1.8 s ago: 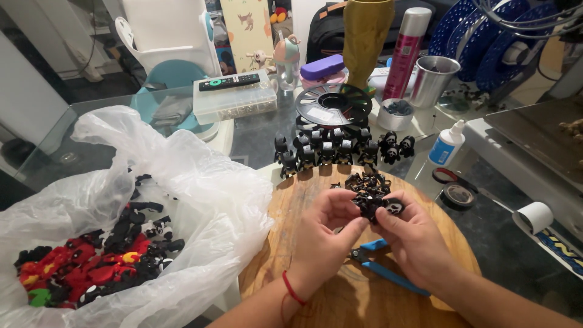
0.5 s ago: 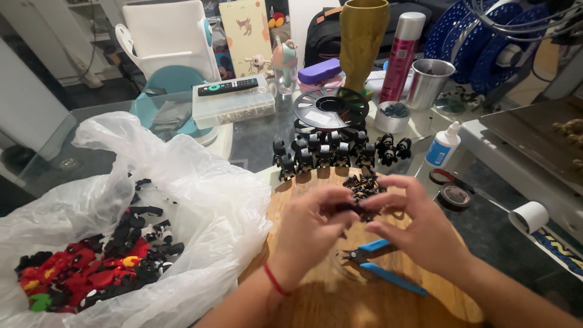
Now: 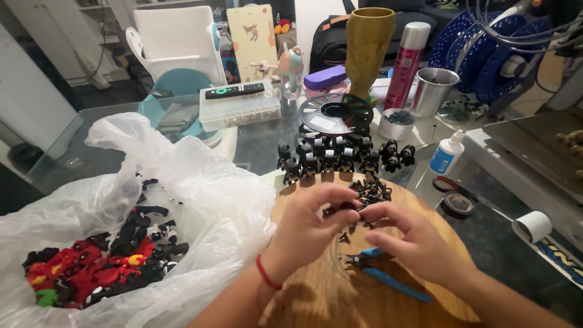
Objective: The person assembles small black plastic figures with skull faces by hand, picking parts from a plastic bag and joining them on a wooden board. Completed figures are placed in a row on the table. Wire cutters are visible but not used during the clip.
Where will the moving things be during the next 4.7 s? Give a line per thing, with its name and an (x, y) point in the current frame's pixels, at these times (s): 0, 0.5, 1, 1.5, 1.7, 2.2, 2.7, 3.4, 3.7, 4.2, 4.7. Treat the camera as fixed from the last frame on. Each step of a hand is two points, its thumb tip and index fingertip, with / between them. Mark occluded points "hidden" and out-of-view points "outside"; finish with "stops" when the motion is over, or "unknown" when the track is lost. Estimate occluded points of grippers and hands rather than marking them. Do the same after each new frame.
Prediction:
black skull-faced figure: (352, 210) (362, 220) (366, 221) (360, 215) (364, 228) (365, 224) (371, 217) (371, 222) (375, 229) (372, 229) (381, 228)
left hand: (357, 215)/(356, 197) (357, 213)/(350, 192) (361, 215)/(352, 194) (357, 215)/(346, 187) (370, 221)/(357, 197) (358, 214)/(355, 200) (366, 217)/(371, 206) (360, 214)/(366, 207) (366, 229)/(373, 215) (358, 211)/(366, 205) (367, 226)/(374, 208)
right hand: (368, 235)/(360, 217) (367, 237)/(358, 237) (372, 233)/(364, 224) (378, 220)/(366, 206) (365, 243)/(357, 234) (371, 239)/(364, 235) (377, 229)/(364, 222) (377, 227)/(364, 226) (382, 229)/(360, 226) (380, 234)/(363, 232) (392, 230)/(370, 237)

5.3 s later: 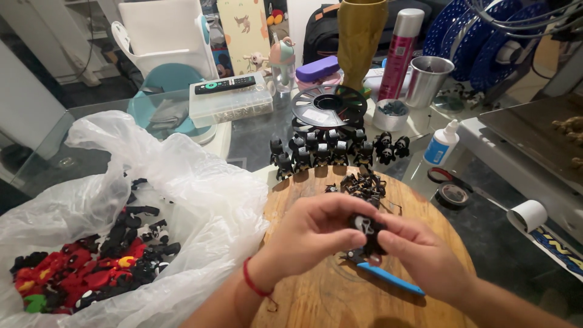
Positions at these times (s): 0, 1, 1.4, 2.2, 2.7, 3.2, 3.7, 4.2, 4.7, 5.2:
black skull-faced figure: (367, 233) (360, 213) (349, 214) (346, 211) (347, 212) (352, 220) (362, 211) (362, 213) (342, 193) (341, 155)
left hand: (365, 240)/(375, 215) (357, 217)/(360, 197) (350, 224)/(344, 192) (338, 210)/(336, 197) (333, 198)/(340, 194) (344, 205)/(347, 195) (353, 208)/(355, 196) (352, 208)/(354, 189) (337, 194)/(339, 173) (336, 140)/(354, 116)
right hand: (379, 236)/(357, 241) (369, 226)/(360, 227) (388, 201)/(359, 203) (390, 199)/(379, 217) (397, 200)/(358, 217) (366, 233)/(363, 224) (371, 225)/(368, 228) (366, 240)/(363, 219) (368, 221)/(360, 204) (385, 205)/(373, 203)

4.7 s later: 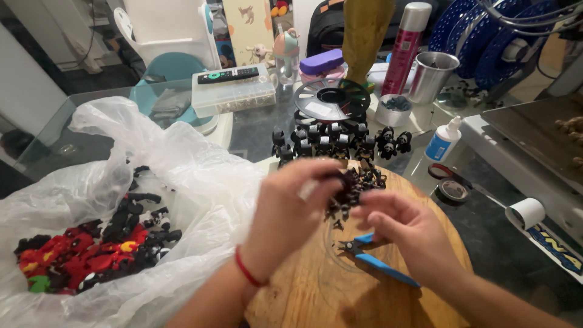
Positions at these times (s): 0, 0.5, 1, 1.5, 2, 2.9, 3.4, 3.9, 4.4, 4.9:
black skull-faced figure: (343, 187) (345, 150) (393, 154) (394, 170) (404, 174) (400, 170) (395, 161) (395, 164) (429, 134) (411, 150)
left hand: (339, 187)/(342, 168) (340, 135)/(358, 111) (389, 135)/(415, 98) (397, 154)/(402, 137) (411, 163)/(414, 151) (401, 178)/(414, 150) (407, 173)/(408, 154) (402, 176)/(408, 154) (439, 133)/(441, 115) (414, 151)/(418, 143)
right hand: (369, 216)/(361, 200) (385, 201)/(374, 198) (397, 193)/(383, 192) (432, 198)/(394, 185) (400, 198)/(392, 193) (401, 192)/(391, 188) (409, 204)/(411, 182) (415, 190)/(410, 175) (462, 151)/(458, 146) (467, 146)/(470, 144)

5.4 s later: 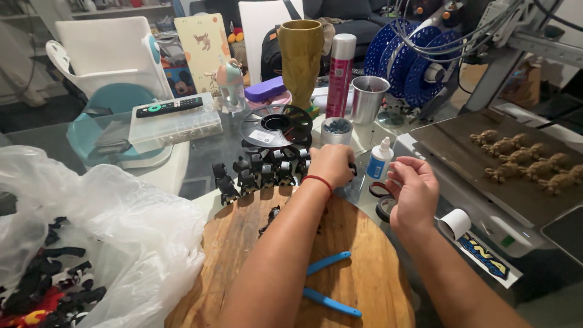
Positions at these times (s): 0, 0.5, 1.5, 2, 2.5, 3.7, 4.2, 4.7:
black skull-faced figure: (352, 169) (350, 170) (343, 177) stops
black skull-faced figure: (65, 253) (65, 253) (65, 253) (65, 253) (77, 241) (305, 233) (311, 248) (311, 247)
left hand: (350, 172)/(353, 166) (343, 166)/(349, 161) outside outside (54, 262)/(68, 258) (287, 240)/(289, 223) (294, 251)/(293, 248) (290, 252)/(289, 254)
right hand: (398, 164)/(401, 161) (397, 164)/(399, 162) (359, 181)/(356, 181) unknown

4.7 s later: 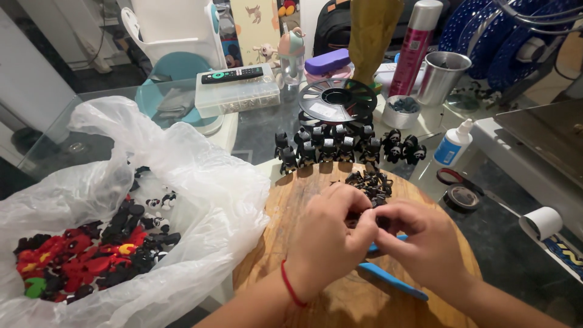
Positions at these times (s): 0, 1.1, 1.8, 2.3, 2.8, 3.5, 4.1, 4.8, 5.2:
black skull-faced figure: (379, 217) (379, 214) (373, 216) (381, 208) (378, 215) (386, 205) (387, 205) (390, 196) (392, 196)
left hand: (367, 214)/(364, 217) (374, 219)/(379, 196) (374, 215)/(375, 211) (360, 201)/(359, 205) (368, 208)/(371, 200) (372, 213)/(378, 203) (369, 210)/(378, 201) (378, 214)/(376, 201) (382, 218)/(376, 209)
right hand: (371, 229)/(369, 224) (378, 224)/(382, 214) (377, 227)/(377, 213) (379, 223)/(384, 210) (376, 229)/(369, 216) (391, 209)/(374, 210) (388, 211)/(371, 208) (390, 204)/(375, 197) (393, 205)/(375, 194)

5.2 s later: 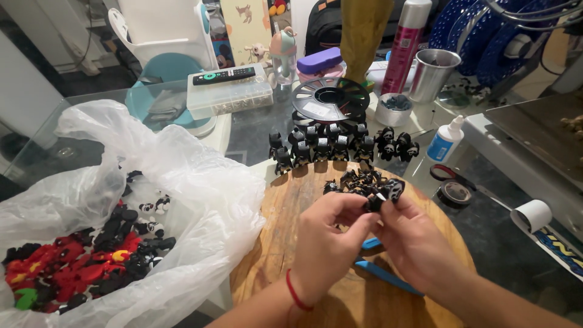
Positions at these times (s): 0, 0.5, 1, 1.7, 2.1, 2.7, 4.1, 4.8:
black skull-faced figure: (384, 194) (387, 197) (386, 194) (390, 194) (392, 194) (390, 198) (374, 198) (397, 189)
left hand: (374, 217)/(369, 208) (365, 209)/(368, 197) (368, 210)/(372, 195) (378, 215)/(367, 219) (381, 219)/(373, 209) (387, 224)/(369, 223) (365, 206)/(367, 193) (366, 205)/(356, 202)
right hand: (386, 202)/(367, 193) (382, 206)/(376, 199) (388, 200)/(376, 192) (394, 203)/(378, 190) (397, 202)/(388, 196) (397, 205)/(382, 208) (376, 212)/(385, 215) (394, 196)/(398, 187)

